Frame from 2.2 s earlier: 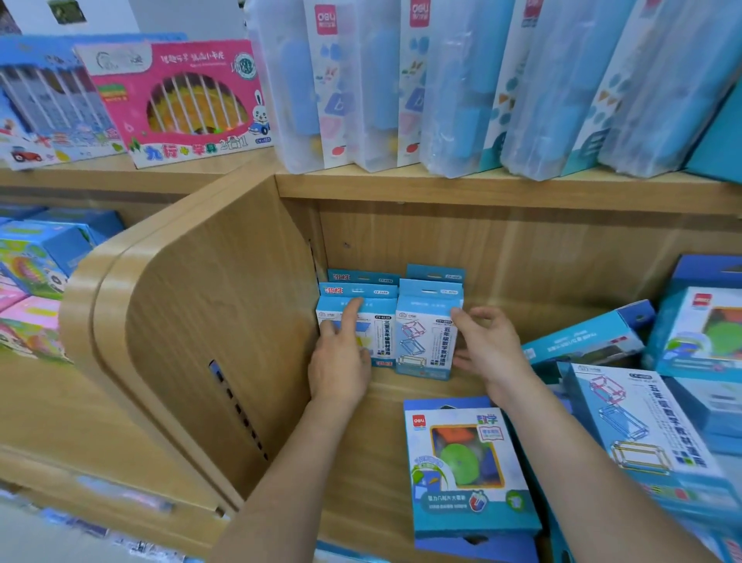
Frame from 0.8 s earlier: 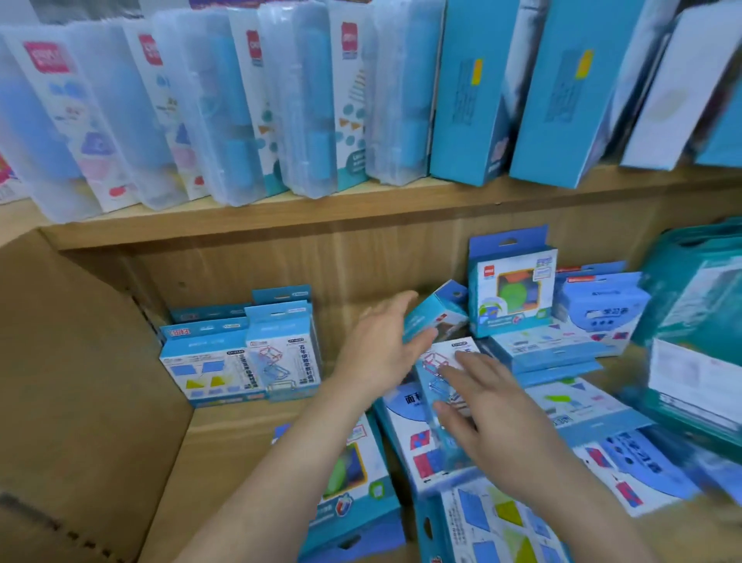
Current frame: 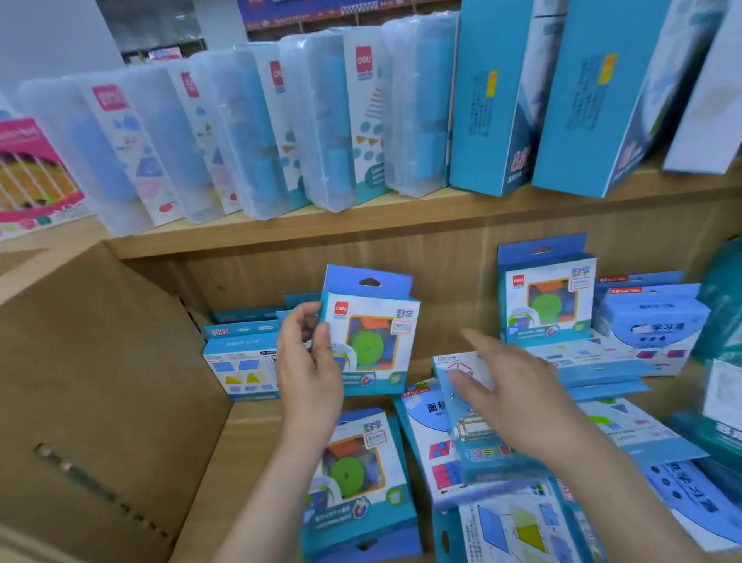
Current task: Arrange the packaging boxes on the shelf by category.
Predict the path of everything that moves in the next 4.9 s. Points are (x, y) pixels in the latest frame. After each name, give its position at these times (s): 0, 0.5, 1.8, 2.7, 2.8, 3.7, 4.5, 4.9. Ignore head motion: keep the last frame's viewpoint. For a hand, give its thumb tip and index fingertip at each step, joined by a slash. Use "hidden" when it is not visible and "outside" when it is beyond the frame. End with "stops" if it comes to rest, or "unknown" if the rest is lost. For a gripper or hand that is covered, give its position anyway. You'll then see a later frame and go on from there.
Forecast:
teal Deli math box with green disc window: (369, 334) (388, 341) (378, 341) stops
light blue box with wireframe prism drawings: (481, 418) (481, 418) (481, 418) (485, 388) (473, 378) (268, 383) (284, 378) (274, 376)
left hand: (320, 322)/(325, 307) (326, 328)/(334, 311) (307, 385)/(300, 322) (498, 430)/(464, 352) (477, 424)/(436, 344) (277, 402)/(263, 367) (298, 387)/(291, 365) (277, 395)/(253, 364)
right hand: (446, 365)/(456, 323) (409, 307)/(410, 274) (401, 318)/(415, 292) (497, 399)/(502, 356) (486, 395)/(502, 342) (308, 382)/(302, 360) (320, 389)/(324, 363) (361, 381)/(345, 342)

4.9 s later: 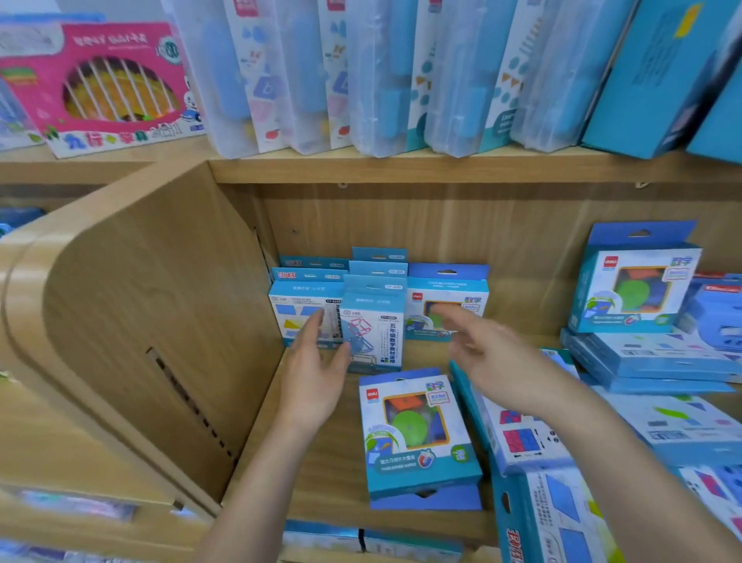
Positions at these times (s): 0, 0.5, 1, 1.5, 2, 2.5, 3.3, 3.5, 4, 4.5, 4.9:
teal Deli math box with green disc window: (416, 432) (417, 432) (396, 431) (484, 292) (455, 309) (449, 317) stops
blue and white area learning box: (527, 424) (527, 424) (527, 424) (527, 424) (527, 424) (527, 424) (527, 424) (544, 399) (600, 414) (632, 426) outside
left hand: (347, 344)/(325, 311) (400, 434)/(357, 391) (362, 449)/(358, 421) (410, 336)/(414, 287) (424, 364)/(441, 319) (399, 348)/(417, 301) (386, 345)/(364, 292) (381, 348)/(358, 291) (534, 420)/(503, 376) (518, 427)/(463, 380) (551, 434)/(554, 392)
right hand: (445, 340)/(428, 301) (473, 470)/(468, 442) (460, 422)/(450, 383) (514, 294)/(530, 241) (481, 303)/(484, 276) (472, 324)/(479, 280) (502, 385)/(522, 337) (507, 387)/(537, 336) (572, 454)/(581, 397) (581, 475)/(592, 397) (641, 385)/(679, 297)

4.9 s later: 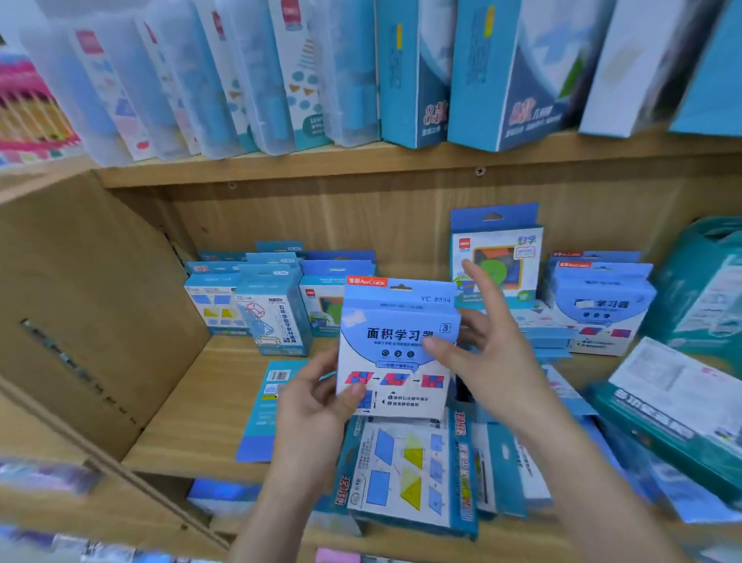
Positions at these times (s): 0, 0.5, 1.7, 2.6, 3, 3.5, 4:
blue and white area learning box: (397, 348) (434, 276) (412, 289) stops
teal Deli math box with green disc window: (420, 358) (420, 358) (420, 358) (408, 345) (402, 353) (397, 359) (376, 330)
left hand: (362, 387)/(360, 349) (408, 335)/(381, 294) (429, 343)/(414, 322) (377, 344)/(379, 326) (373, 365)/(345, 340) (379, 347)/(347, 321) (322, 323)/(307, 321)
right hand: (425, 340)/(462, 264) (449, 276)/(453, 224) (460, 304)/(437, 260) (494, 321)/(480, 308) (416, 430)/(408, 380) (415, 457)/(421, 449) (413, 411)/(433, 342)

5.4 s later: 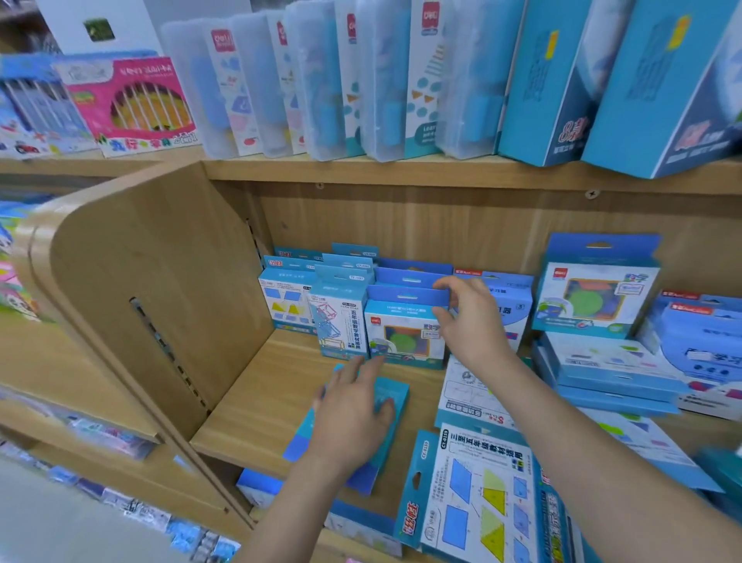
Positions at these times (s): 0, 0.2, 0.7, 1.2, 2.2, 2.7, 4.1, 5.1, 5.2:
teal Deli math box with green disc window: (407, 329) (411, 325) (411, 327) (405, 332) (409, 322) (406, 314) stops
teal box with blue and yellow shapes: (478, 499) (478, 499) (478, 499) (478, 499) (478, 499) (478, 499) (457, 440) (414, 435) (388, 437)
left hand: (390, 394)/(383, 348) (392, 342)/(396, 295) (371, 341)/(389, 311) (358, 331)/(354, 291) (373, 348)/(396, 305) (414, 365)/(425, 322) (469, 453)/(455, 423) (374, 461)/(376, 411) (343, 453)/(345, 399)
right hand: (438, 308)/(434, 285) (432, 307)/(454, 297) (425, 329)/(439, 300) (429, 339)/(431, 313) (422, 323)/(442, 312) (499, 357)/(485, 337) (518, 512)/(531, 421) (484, 456)/(483, 386) (427, 440)/(438, 338)

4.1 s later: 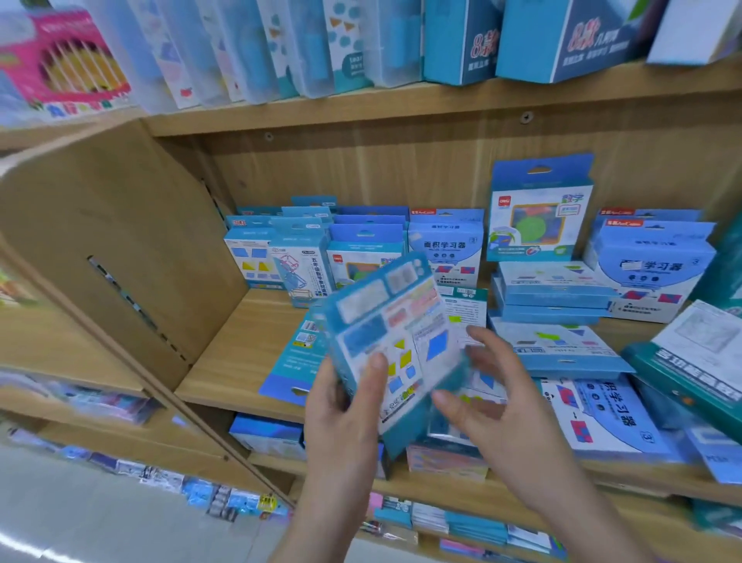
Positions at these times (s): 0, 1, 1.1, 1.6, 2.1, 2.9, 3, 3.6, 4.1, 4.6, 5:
teal box with blue and yellow shapes: (394, 346) (360, 347) (339, 352) (225, 268) (240, 271) (256, 262) (256, 262) (249, 262) stops
teal Deli math box with green disc window: (299, 360) (299, 360) (299, 360) (299, 360) (299, 360) (299, 360) (299, 360) (299, 360) (303, 335) (322, 313) (340, 317)
left hand: (396, 349)/(389, 330) (325, 373)/(322, 330) (297, 370)/(295, 324) (184, 310)/(150, 246) (232, 301)/(220, 245) (262, 287)/(258, 244) (264, 285)/(257, 244) (304, 424)/(321, 346) (278, 311)/(284, 309) (286, 308)/(285, 278) (299, 318)/(304, 285)
right hand: (441, 393)/(461, 325) (408, 348)/(415, 297) (360, 342)/(370, 257) (225, 266)/(226, 217) (254, 269)/(261, 235) (321, 279)/(311, 242) (322, 278)/(310, 245) (314, 341)/(315, 303) (286, 370)/(294, 322) (331, 311)/(329, 286) (345, 323)/(349, 262)

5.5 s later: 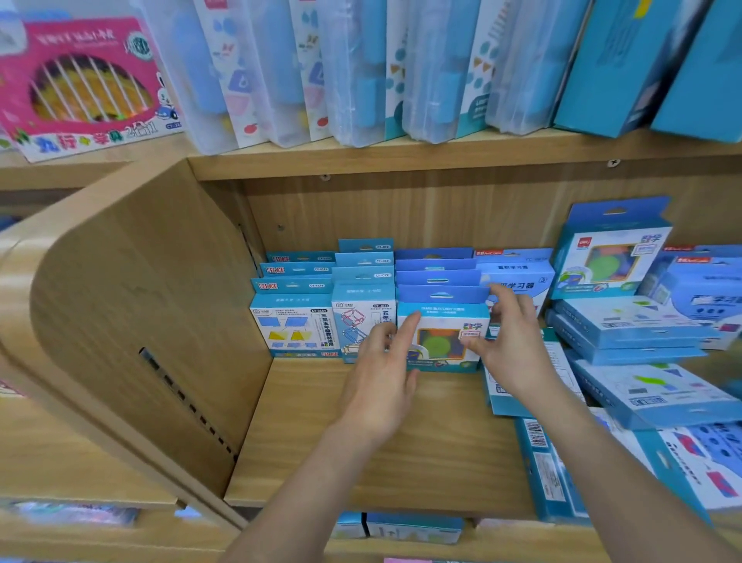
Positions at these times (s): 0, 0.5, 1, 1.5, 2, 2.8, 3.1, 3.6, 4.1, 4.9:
teal box with blue and yellow shapes: (597, 467) (597, 467) (597, 467) (615, 476) (629, 488) (629, 465) (549, 445) (372, 405) (288, 361) (290, 336)
left hand: (416, 365)/(415, 307) (413, 330)/(407, 290) (475, 392)/(480, 379) outside/(592, 467) (586, 514)/(582, 459) (556, 489)/(519, 437) (489, 460)/(488, 398) (342, 418)/(333, 371) (291, 384)/(273, 331) (296, 368)/(306, 313)
right hand: (462, 338)/(479, 288) (457, 342)/(479, 284) (577, 428)/(577, 383) (632, 515)/(623, 436) (694, 493)/(660, 442) (633, 461)/(650, 412) (538, 435)/(547, 397) (388, 407)/(377, 356) (315, 380)/(311, 331) (337, 371)/(337, 336)

